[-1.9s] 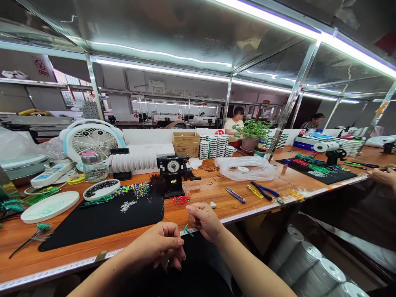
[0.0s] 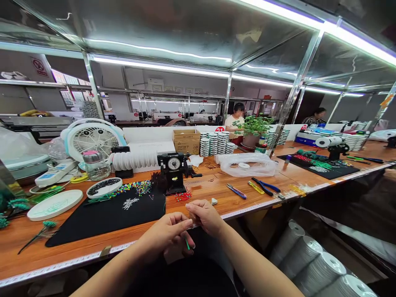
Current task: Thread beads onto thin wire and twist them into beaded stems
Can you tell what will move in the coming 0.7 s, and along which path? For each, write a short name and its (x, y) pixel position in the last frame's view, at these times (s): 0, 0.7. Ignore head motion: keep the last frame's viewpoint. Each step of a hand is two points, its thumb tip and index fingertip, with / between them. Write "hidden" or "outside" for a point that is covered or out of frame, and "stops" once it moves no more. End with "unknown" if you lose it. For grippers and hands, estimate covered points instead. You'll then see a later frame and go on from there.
thin wire with green beads: (187, 243) (181, 232)
left hand: (193, 220)/(189, 228) (176, 240)/(182, 226)

